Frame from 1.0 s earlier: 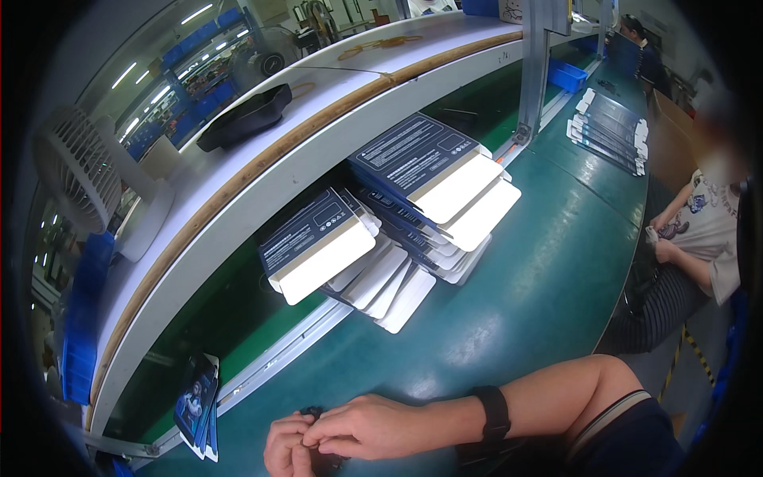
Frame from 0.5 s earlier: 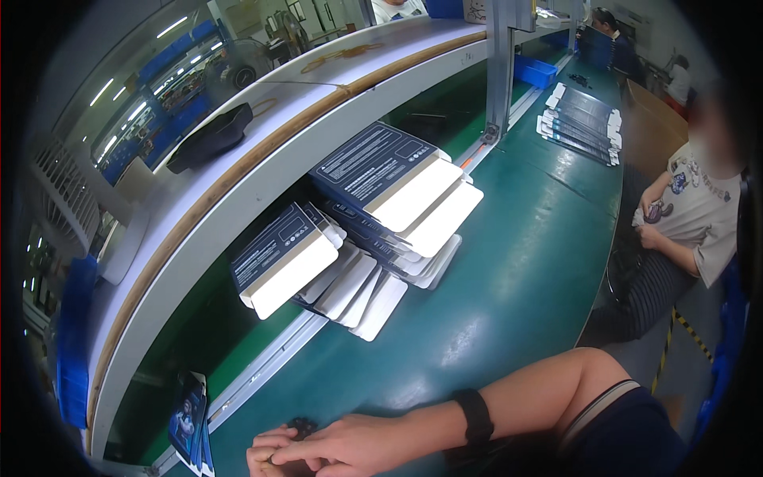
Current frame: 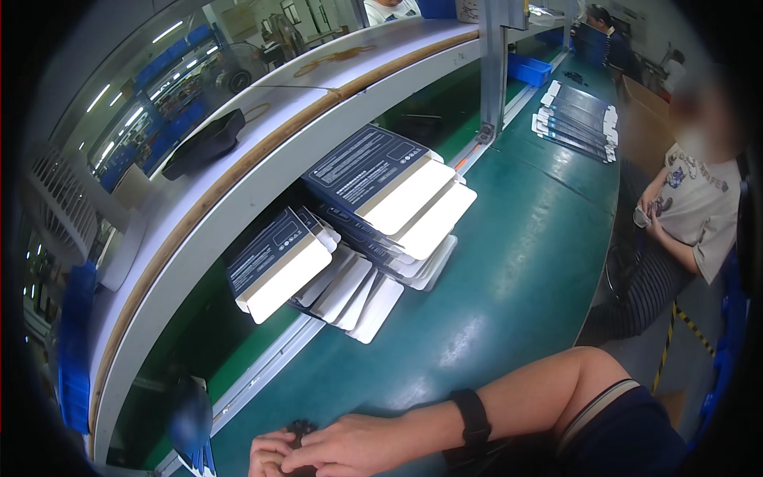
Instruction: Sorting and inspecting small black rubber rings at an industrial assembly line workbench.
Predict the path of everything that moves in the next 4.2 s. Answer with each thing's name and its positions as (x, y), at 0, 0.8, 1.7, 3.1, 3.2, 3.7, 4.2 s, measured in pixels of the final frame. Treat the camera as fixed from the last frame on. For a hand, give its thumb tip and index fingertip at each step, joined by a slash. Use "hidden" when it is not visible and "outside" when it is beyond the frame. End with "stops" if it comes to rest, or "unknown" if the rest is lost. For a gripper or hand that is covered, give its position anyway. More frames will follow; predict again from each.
left hand: (271, 466)/(293, 460) (269, 457)/(274, 445) (280, 449)/(260, 427) (278, 452)/(270, 440) (275, 451)/(264, 436) (287, 451)/(280, 449) (296, 457)/(292, 456)
right hand: outside/(293, 469) (319, 475)/(278, 460) (313, 472)/(266, 449) outside/(278, 459) outside/(275, 457) outside/(282, 460) outside/(307, 463)

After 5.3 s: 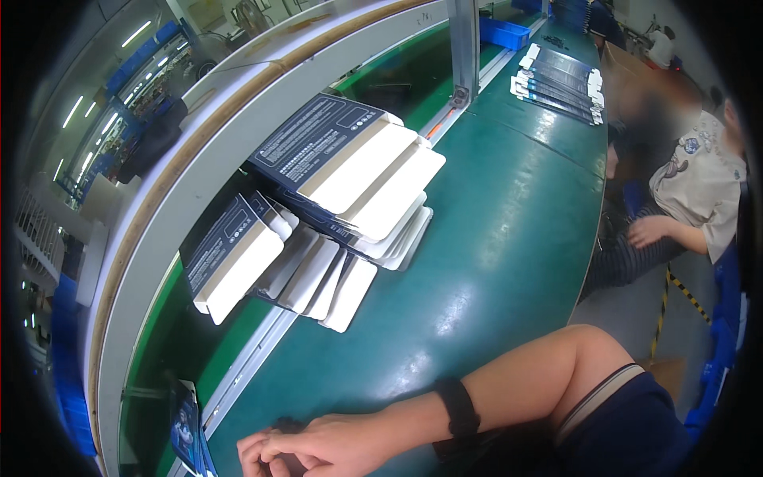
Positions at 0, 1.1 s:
right hand: outside/(257, 455) outside/(278, 467)

